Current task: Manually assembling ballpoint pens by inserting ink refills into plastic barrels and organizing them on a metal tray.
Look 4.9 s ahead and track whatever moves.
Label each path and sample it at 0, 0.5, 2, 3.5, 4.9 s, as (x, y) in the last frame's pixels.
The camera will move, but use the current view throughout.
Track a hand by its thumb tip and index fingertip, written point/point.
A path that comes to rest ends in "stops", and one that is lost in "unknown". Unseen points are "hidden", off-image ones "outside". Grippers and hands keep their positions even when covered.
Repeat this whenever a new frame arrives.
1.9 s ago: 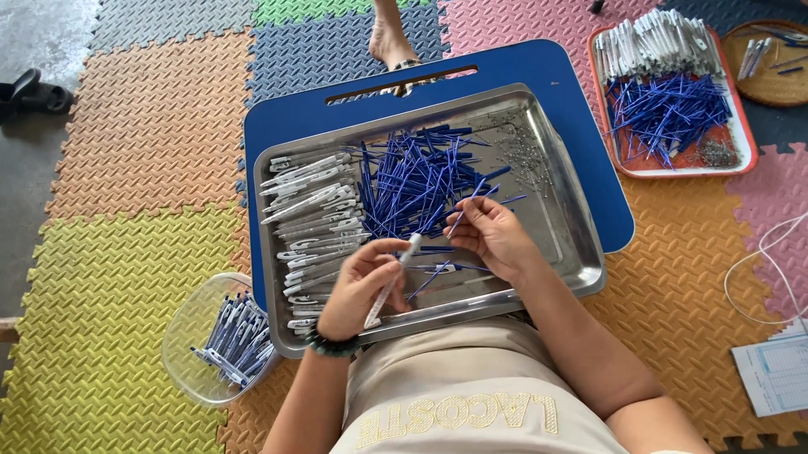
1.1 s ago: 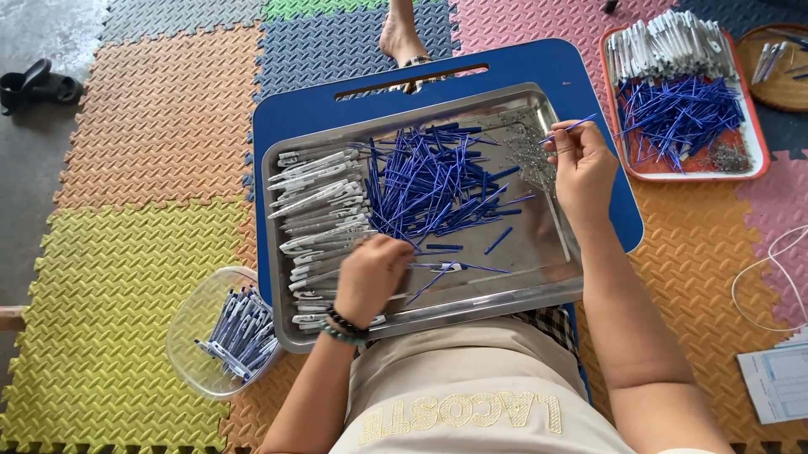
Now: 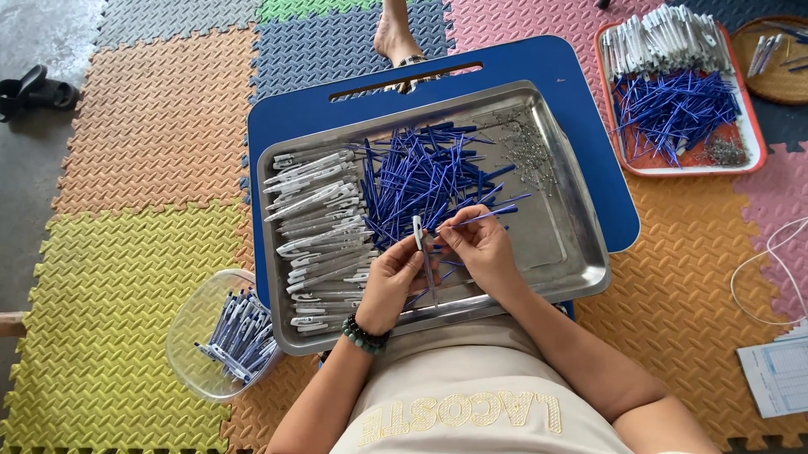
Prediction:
blue ink refill: (478, 217) (467, 246) hidden hidden hidden
white-clip pen barrel: (424, 256) (427, 258) (437, 287) (300, 211) hidden
left hand: (420, 257)/(422, 235) (421, 257)/(423, 234) (435, 279)/(442, 258) (289, 223)/(285, 224) (230, 375)/(234, 374)
right hand: (445, 229)/(453, 224) (427, 251)/(433, 248) (462, 208)/(451, 212) (539, 129)/(540, 136) (431, 212)/(431, 215)

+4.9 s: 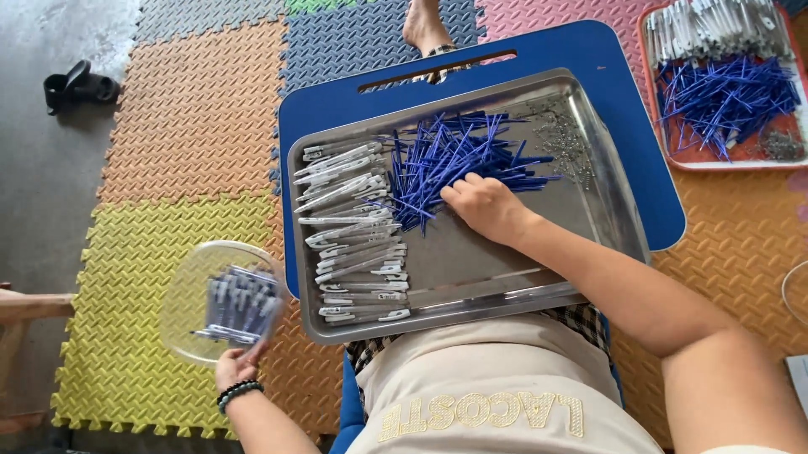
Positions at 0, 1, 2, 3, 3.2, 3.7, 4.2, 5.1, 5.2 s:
clear plastic tub: (225, 303) (486, 125) (517, 150) (749, 75) outside (803, 234) outside stops
batch of assembled blue-and-white pens: (240, 306) (476, 138) (504, 219) (503, 256) stops
white-clip pen barrel: hidden hidden hidden hidden hidden (469, 271) (407, 229) (428, 216) (433, 219)
left hand: (243, 344)/(247, 343) (411, 206)/(385, 157) (422, 198)/(379, 134) (506, 325)/(480, 319) (499, 327)/(489, 322) (448, 298)/(469, 270) (413, 258)/(412, 222) (426, 206)/(422, 183) (423, 208)/(427, 188)
right hand: (456, 196)/(457, 200) (542, 183)/(539, 148) (547, 157)/(574, 94) (706, 124)/(735, 93) (766, 198)/(758, 186) (773, 245)/(738, 237) (719, 153)/(694, 150) (480, 179)/(471, 188) (500, 153)/(481, 181)

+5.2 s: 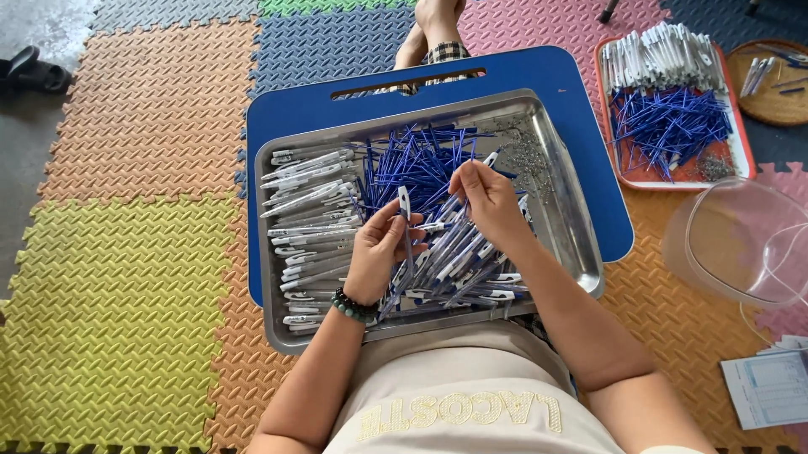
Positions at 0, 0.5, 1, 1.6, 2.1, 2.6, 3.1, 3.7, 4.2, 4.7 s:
white-clip pen barrel: (408, 230) (416, 232) (415, 232) (414, 231) (422, 240) (424, 253) (409, 254) (387, 256) (370, 281) (375, 277)
blue ink refill: (454, 198) (450, 194) (456, 206) (449, 213) (471, 186) (497, 159) hidden hidden hidden hidden
blue ink refill: hidden hidden hidden hidden hidden hidden hidden hidden (449, 198) (428, 244)
left hand: (397, 219)/(400, 200) (410, 227)/(414, 200) (409, 227)/(413, 199) (408, 227)/(407, 198) (419, 232)/(421, 203) (421, 251)/(430, 222) (403, 245)/(406, 210) (385, 237)/(401, 227) (375, 254)/(388, 224) (389, 251)/(403, 237)
right hand: (468, 164)/(452, 191) (427, 209)/(431, 201) (421, 217)/(430, 211) (416, 219)/(422, 214) (436, 186)/(432, 185) (457, 155)/(447, 161) (430, 179)/(442, 141) (421, 216)/(405, 213) (457, 183)/(440, 185) (426, 214)/(404, 222)

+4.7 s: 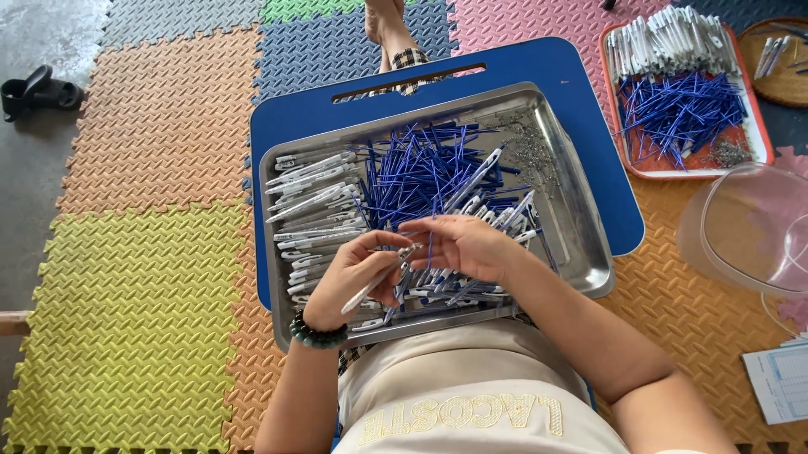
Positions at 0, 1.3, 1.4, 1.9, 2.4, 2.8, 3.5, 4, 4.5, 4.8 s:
white-clip pen barrel: (375, 281) (313, 268) stops
blue ink refill: (431, 246) hidden hidden (462, 176) (449, 208) (456, 216) (453, 220) (447, 188) hidden hidden
white-clip pen barrel: hidden hidden (383, 240) (408, 233) (413, 246) (413, 247) (411, 247) (404, 245) (420, 260) (420, 271)
left hand: (391, 255)/(404, 240) (379, 236)/(377, 218) (399, 236)/(397, 214) (405, 237)/(405, 211) (410, 246)/(414, 220) (413, 248)/(415, 221) (411, 247)/(411, 220) (404, 244)/(403, 218) (421, 260)/(423, 235) (422, 270)/(427, 246)
right hand: (428, 217)/(406, 225) (507, 166)/(508, 158) (506, 162)/(508, 158) (452, 181)/(432, 171) (427, 226)/(424, 221) (419, 230)/(426, 224) (413, 232)/(420, 228) (431, 219)/(438, 154) (423, 201)/(426, 210) (447, 163)/(434, 172)

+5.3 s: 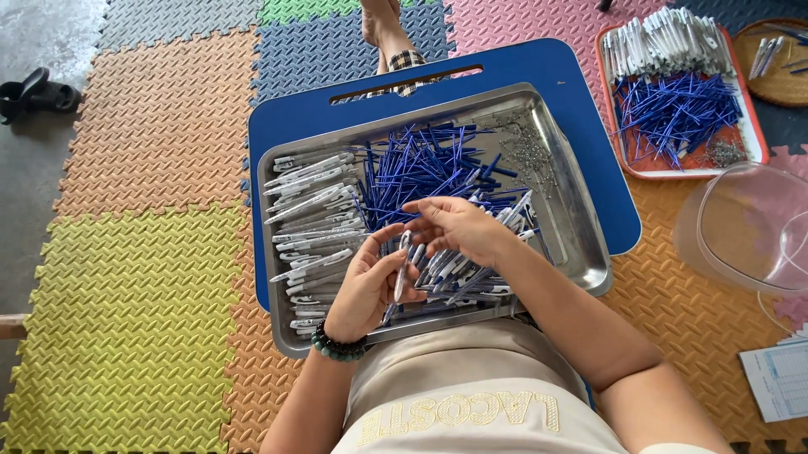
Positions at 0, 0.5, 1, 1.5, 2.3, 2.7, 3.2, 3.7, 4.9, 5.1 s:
white-clip pen barrel: (401, 267) (389, 276) (385, 274) (315, 227) hidden hidden hidden hidden hidden hidden
blue ink refill: hidden (418, 216) (423, 218) (501, 150) (545, 179) (564, 192) (452, 215) (444, 211) (456, 220) (450, 228)
white-clip pen barrel: (545, 245) (545, 245) (545, 245) (545, 245) (544, 243) (559, 225) (441, 236) (419, 240) stops
left hand: (399, 252)/(399, 228) (390, 257)/(399, 240) (387, 256)/(395, 247) (325, 224)/(296, 195) (344, 220)/(345, 205) (413, 235)/(416, 226) (441, 254)/(431, 205) (426, 247)/(416, 210) (424, 250)/(413, 215) (421, 250)/(409, 215)
right hand: (422, 198)/(407, 204) (434, 193)/(424, 195) (434, 200)/(422, 207) (504, 144)/(496, 152) (542, 225)/(546, 220) (566, 220)/(569, 217) (443, 234)/(442, 226) (422, 227)/(428, 218) (421, 234)/(431, 229) (419, 234)/(428, 230)

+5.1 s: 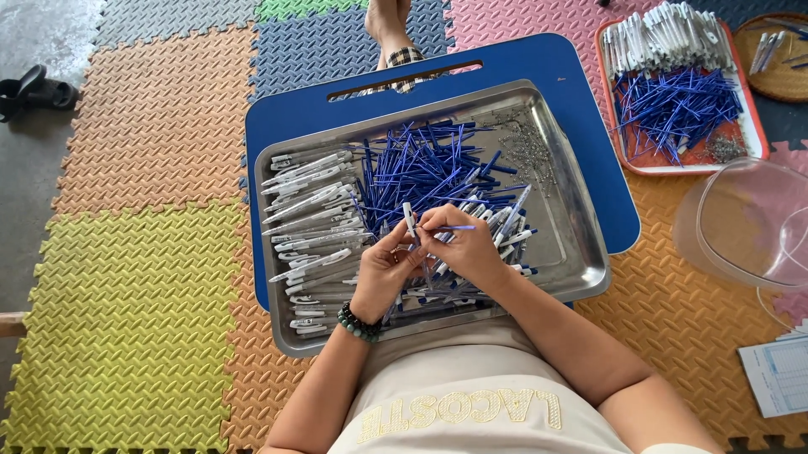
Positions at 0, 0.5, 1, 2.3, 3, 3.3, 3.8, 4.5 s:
blue ink refill: (448, 228) (456, 197) hidden hidden hidden hidden hidden hidden
white-clip pen barrel: (417, 242) (418, 248) (422, 254) (427, 270) (401, 268) (397, 270) (299, 220) hidden
blue ink refill: hidden hidden hidden hidden (426, 217) (467, 169) (560, 128) (568, 126)
left hand: (420, 250)/(408, 215) (421, 250)/(412, 216) (425, 259)/(420, 224) (430, 277)/(428, 223) (398, 258)/(411, 237) (397, 251)/(405, 235) (302, 219)/(290, 219) (422, 229)/(425, 217)
right hand: (418, 234)/(427, 231) (433, 221)/(456, 165) (432, 192)/(427, 199) (485, 144)/(475, 141) (435, 191)/(428, 204) (465, 162)/(458, 173) (550, 123)/(547, 129) (568, 125)/(549, 129)

